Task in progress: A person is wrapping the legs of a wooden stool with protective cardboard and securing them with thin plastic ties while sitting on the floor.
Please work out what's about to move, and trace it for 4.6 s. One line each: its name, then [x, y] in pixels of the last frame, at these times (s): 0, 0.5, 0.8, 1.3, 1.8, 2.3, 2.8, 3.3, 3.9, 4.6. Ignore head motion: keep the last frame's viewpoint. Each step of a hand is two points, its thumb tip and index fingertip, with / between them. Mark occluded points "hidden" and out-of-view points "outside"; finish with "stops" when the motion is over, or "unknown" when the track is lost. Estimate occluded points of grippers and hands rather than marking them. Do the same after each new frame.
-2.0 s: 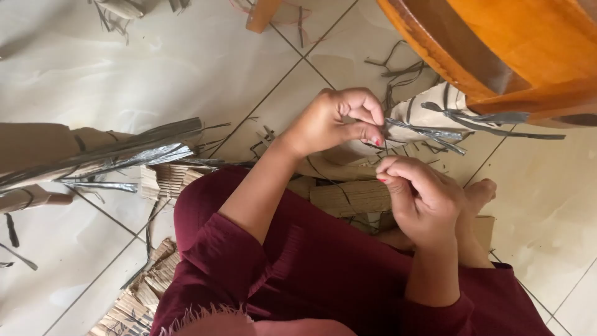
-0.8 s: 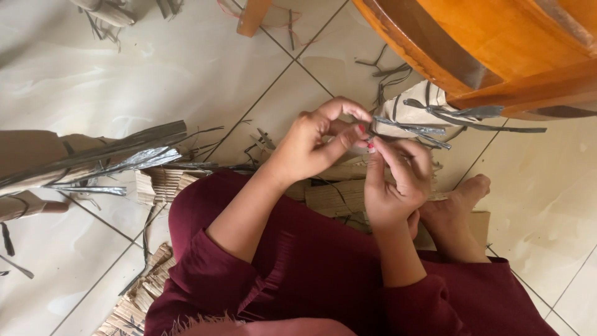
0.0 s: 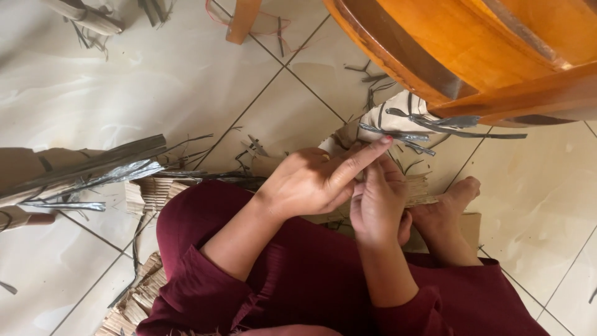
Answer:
thin gray plastic tie: hidden hidden hidden hidden hidden hidden hidden [277, 179] [327, 188] [360, 215]
left hand: [347, 173]/[378, 143] [348, 158]/[382, 144] [343, 153]/[350, 115] [346, 154]/[346, 113] [348, 150]/[337, 116] [354, 127]/[345, 119] [314, 123]/[318, 114] [302, 115]/[308, 108] [317, 146]/[321, 148] [344, 196]/[345, 185]
right hand: [369, 152]/[361, 149] [364, 149]/[355, 145] [360, 152]/[354, 158] [360, 152]/[355, 154] [350, 155]/[347, 155] [362, 165]/[360, 166] [306, 193]/[298, 188] [290, 181]/[284, 180] [327, 185]/[326, 186] [387, 235]/[379, 228]

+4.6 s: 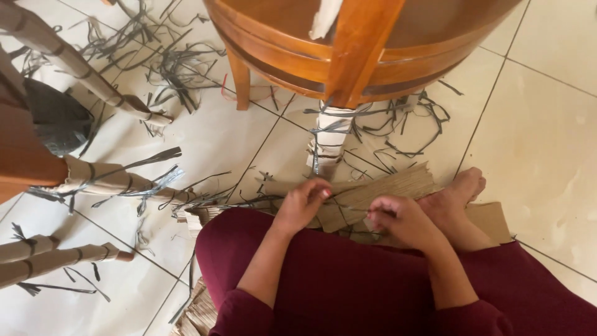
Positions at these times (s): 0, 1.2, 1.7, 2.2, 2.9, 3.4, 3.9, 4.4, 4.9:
thin gray plastic tie: [347, 206] [327, 157] [330, 160] [309, 166] [319, 161] [337, 160] [340, 163] [347, 167] [333, 166]
left hand: [330, 193]/[330, 185] [330, 159]/[316, 137] [287, 133]/[300, 130] [299, 165]/[300, 160] [312, 164]/[312, 158] [331, 180]/[333, 177] [334, 178]/[336, 180] [334, 175]/[343, 167] [332, 165]/[343, 168]
right hand: [373, 218]/[366, 215] [345, 156]/[341, 151] [344, 155]/[338, 157] [324, 166]/[349, 148] [330, 158]/[354, 143] [332, 156]/[350, 153] [347, 164]/[348, 162] [345, 175]/[344, 175] [345, 168]/[341, 158]

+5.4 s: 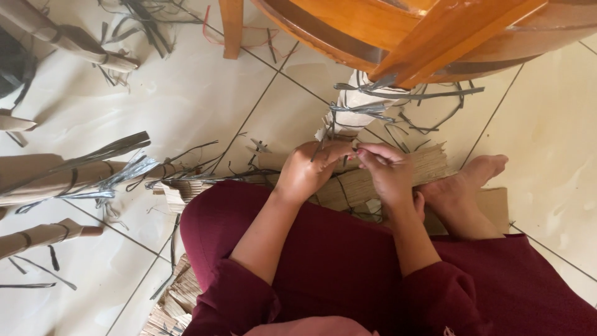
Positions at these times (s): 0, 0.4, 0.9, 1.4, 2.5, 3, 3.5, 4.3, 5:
thin gray plastic tie: [354, 147] [348, 147] [343, 148] [350, 151] [339, 145] [335, 144] [326, 136] [337, 136] [329, 150]
left hand: [341, 147]/[354, 148] [342, 157]/[354, 163] [342, 162]/[350, 170] [339, 157]/[342, 159] [323, 137]/[332, 149] [319, 131]/[328, 144] [318, 144]/[321, 142] [326, 138]/[321, 136] [332, 137]/[329, 135]
right hand: [358, 152]/[359, 146] [347, 144]/[347, 145] [351, 149]/[349, 150] [363, 149]/[352, 152] [359, 124]/[357, 118] [359, 118]/[356, 112] [346, 120]/[342, 116] [361, 135]/[356, 136] [330, 164]/[330, 165]

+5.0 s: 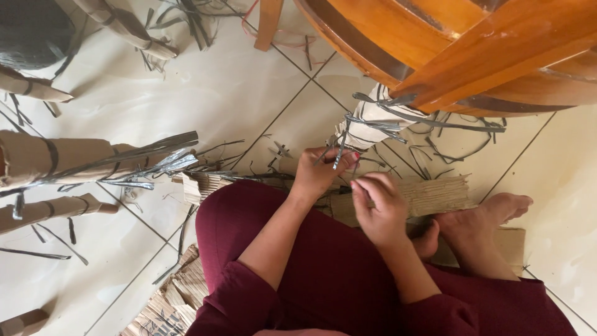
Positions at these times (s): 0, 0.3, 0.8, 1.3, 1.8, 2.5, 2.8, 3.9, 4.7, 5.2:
thin gray plastic tie: [355, 167] [354, 166] [354, 158] [354, 157] [352, 156] [351, 154] [351, 154] [352, 155] [332, 168] [354, 152]
left hand: [360, 155]/[357, 152] [361, 157]/[357, 152] [357, 159]/[354, 153] [353, 160]/[352, 154] [347, 159]/[350, 156] [348, 158]/[350, 165] [345, 158]/[348, 160] [343, 156]/[342, 156] [310, 166]/[316, 165] [291, 155]/[298, 154]
right hand: [355, 181]/[354, 182] [359, 176]/[357, 177] [363, 158]/[365, 156] [368, 165]/[367, 160] [358, 162]/[362, 156] [356, 162]/[359, 155] [353, 159]/[359, 152] [361, 164]/[370, 152] [348, 185]/[344, 185] [356, 180]/[360, 169]

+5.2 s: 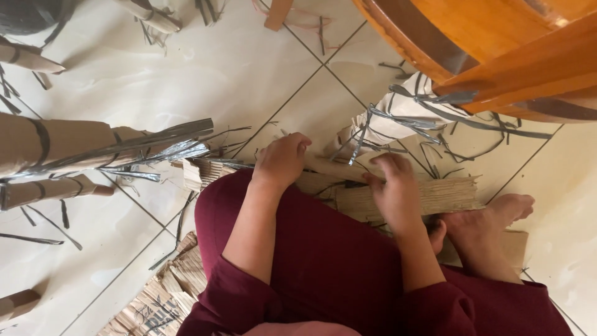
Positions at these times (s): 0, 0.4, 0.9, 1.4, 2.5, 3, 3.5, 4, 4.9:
thin gray plastic tie: hidden [332, 186] [349, 173] [352, 164] [416, 172] [365, 164] [339, 147] [365, 169] [363, 166]
left hand: [301, 145]/[308, 143] [305, 145]/[312, 145] [340, 161]/[336, 178] [305, 129]/[305, 145] [337, 105]/[340, 93] [337, 127]/[344, 125] [313, 155]/[320, 158] [354, 173]/[359, 169] [352, 168]/[342, 173]
right hand: [366, 175]/[372, 163] [337, 187]/[334, 182] [354, 175]/[352, 171] [396, 185]/[398, 180] [433, 133]/[431, 132] [397, 153]/[398, 143] [378, 154]/[375, 149] [377, 169]/[372, 170] [380, 156]/[377, 154]

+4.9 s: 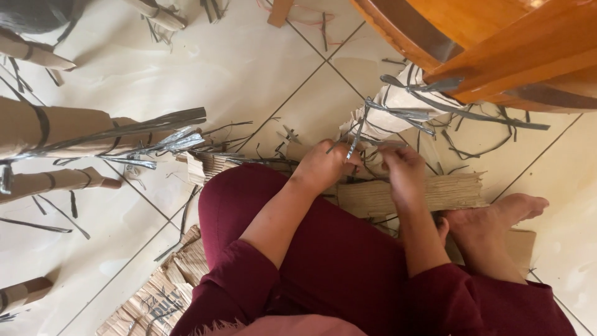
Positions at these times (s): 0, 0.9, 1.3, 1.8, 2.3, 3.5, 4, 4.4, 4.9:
thin gray plastic tie: [364, 160] [358, 155] [354, 157] [352, 158] [347, 159] [362, 160] [360, 158] [362, 149] [369, 149]
left hand: [353, 162]/[343, 167] [352, 159]/[355, 163] [346, 156]/[347, 163] [349, 156]/[350, 159] [347, 159]/[349, 161] [351, 179]/[351, 171] [342, 156]/[340, 153] [345, 159]/[342, 154] [349, 172]/[350, 166]
right hand: [381, 150]/[378, 148] [371, 163]/[368, 150] [362, 161]/[359, 152] [353, 159]/[353, 158] [353, 158]/[355, 160] [373, 161]/[364, 162] [371, 163]/[369, 163] [387, 150]/[382, 157] [400, 151]/[392, 154]

